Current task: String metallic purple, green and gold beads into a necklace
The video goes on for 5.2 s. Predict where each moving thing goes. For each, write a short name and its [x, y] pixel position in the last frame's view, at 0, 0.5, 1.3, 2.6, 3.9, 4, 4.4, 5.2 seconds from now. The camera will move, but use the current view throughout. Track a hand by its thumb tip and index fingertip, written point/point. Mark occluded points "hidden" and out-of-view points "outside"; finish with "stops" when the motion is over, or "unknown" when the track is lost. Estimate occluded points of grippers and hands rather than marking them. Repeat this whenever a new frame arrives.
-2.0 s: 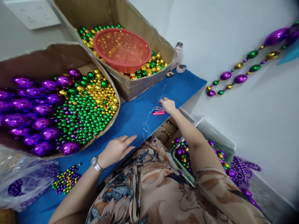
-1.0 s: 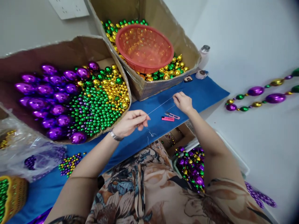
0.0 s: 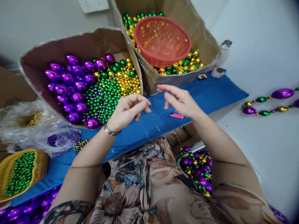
white thread: [158, 114] [157, 108] [156, 113] [154, 113] [147, 113] stops
long beading needle: hidden hidden [158, 130] [134, 125] [121, 132] stops
left hand: [149, 101]/[149, 105] [138, 118]/[138, 119] [139, 130]/[140, 131] [143, 135]/[144, 132] [122, 133]/[124, 134] [122, 133]/[124, 133] [122, 133]/[124, 134] [123, 136]/[126, 135]
right hand: [167, 96]/[159, 89] [164, 111]/[164, 110] [162, 135]/[165, 136] [179, 107]/[179, 107] [123, 132]/[123, 133] stops

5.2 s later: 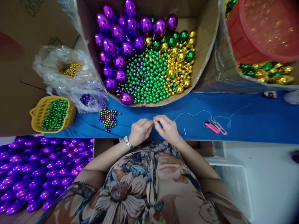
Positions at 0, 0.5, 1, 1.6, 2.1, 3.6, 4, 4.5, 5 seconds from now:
white thread: [194, 115] [181, 123] [177, 123] [176, 121] stops
long beading needle: [153, 121] [135, 120] [136, 117] [132, 123] [129, 120] [122, 114] [125, 115] [124, 115] [127, 114]
left hand: [153, 125]/[155, 124] [152, 128]/[154, 126] [138, 134]/[141, 130] [110, 128]/[108, 129] [112, 129]/[112, 126] [69, 108]/[70, 108] [120, 117]/[121, 117] [121, 124]/[116, 114] [128, 123]/[122, 110]
right hand: [156, 122]/[153, 122] [196, 108]/[196, 101] [139, 124]/[142, 126] [136, 127]/[138, 128] [134, 124]/[135, 125] [127, 118]/[128, 116] [128, 118]/[129, 116] [126, 118]/[127, 116] [129, 116]/[128, 114]

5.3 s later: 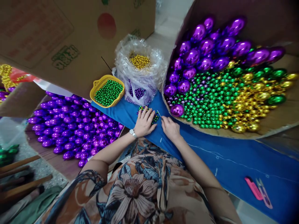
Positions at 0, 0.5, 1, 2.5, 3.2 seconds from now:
left hand: [156, 124]/[156, 112] [155, 127]/[155, 111] [155, 121]/[154, 108] [144, 88]/[142, 83] [152, 120]/[150, 119]

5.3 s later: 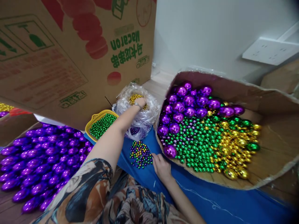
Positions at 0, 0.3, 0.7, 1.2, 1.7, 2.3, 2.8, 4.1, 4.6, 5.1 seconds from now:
white thread: [211, 202] [213, 205] [214, 210] [214, 210] [213, 209] [212, 209] stops
long beading needle: [150, 153] [151, 153] [153, 156] [154, 155] [154, 157] [154, 158] [152, 155] [159, 164] [159, 162] [161, 163]
right hand: [154, 159]/[152, 154] [154, 161]/[153, 155] [157, 164]/[156, 156] [157, 164]/[156, 156] [158, 165]/[156, 156] [159, 167]/[157, 157] [157, 168]/[154, 158] [162, 175]/[162, 165] [162, 175]/[162, 165] [165, 177]/[162, 168]

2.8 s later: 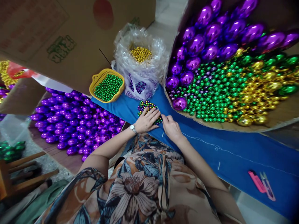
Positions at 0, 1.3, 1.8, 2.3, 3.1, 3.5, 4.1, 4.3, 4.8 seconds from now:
long beading needle: [159, 112] [166, 119] [166, 117] [168, 118] [165, 124] stops
right hand: [164, 122]/[162, 115] [169, 127]/[169, 121] [170, 127]/[169, 120] [172, 128]/[170, 122] [170, 133]/[166, 126] [170, 131]/[166, 125] [172, 132]/[167, 126] [171, 132]/[166, 125] [170, 130]/[166, 124]

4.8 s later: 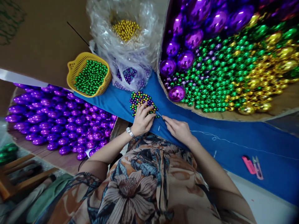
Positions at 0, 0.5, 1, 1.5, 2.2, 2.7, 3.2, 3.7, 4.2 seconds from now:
left hand: [153, 119]/[156, 115] [154, 120]/[158, 115] [155, 120]/[158, 115] [155, 115]/[157, 109] [157, 116]/[158, 109] [155, 115]/[156, 111] [152, 115]/[153, 111] [153, 117]/[155, 113] [152, 118]/[154, 114]
right hand: [167, 123]/[162, 117] [167, 128]/[162, 122] [165, 128]/[161, 120] [164, 122]/[161, 115] [165, 123]/[162, 114] [162, 121]/[160, 112] [162, 123]/[159, 116] [161, 122]/[158, 114] [165, 125]/[161, 118]

